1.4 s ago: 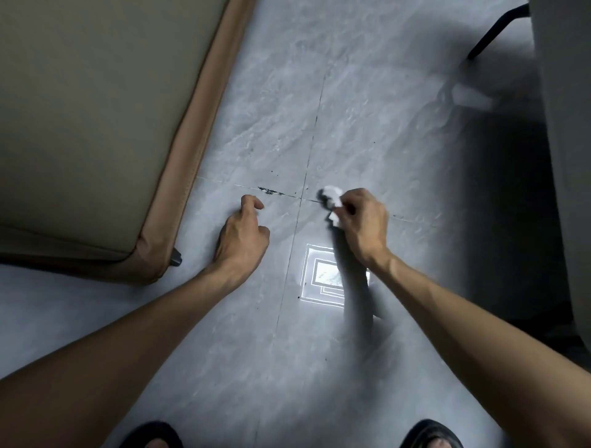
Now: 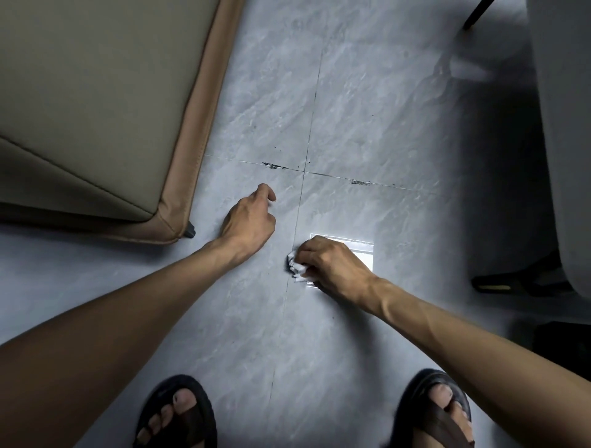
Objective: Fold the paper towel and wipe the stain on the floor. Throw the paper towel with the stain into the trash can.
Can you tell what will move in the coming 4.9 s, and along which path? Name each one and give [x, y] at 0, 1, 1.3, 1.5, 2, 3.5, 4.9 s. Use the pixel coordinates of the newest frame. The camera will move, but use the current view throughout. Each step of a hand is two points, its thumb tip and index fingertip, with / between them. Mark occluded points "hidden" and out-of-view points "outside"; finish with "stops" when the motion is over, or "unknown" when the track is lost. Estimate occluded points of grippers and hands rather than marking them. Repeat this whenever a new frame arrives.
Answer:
crumpled white paper towel: [297, 264] [377, 273] [299, 293] [290, 286] [339, 183] [341, 218] hidden
left hand: [262, 213]/[269, 197] [280, 209]/[288, 193] [282, 207]/[289, 191] [273, 207]/[279, 191] [283, 178]/[291, 165] [274, 178]/[283, 172] unknown
right hand: [303, 272]/[299, 267] [378, 275]/[391, 279] [307, 298]/[309, 299] [299, 292]/[297, 289] [333, 184]/[334, 188] [347, 225]/[350, 232] unknown

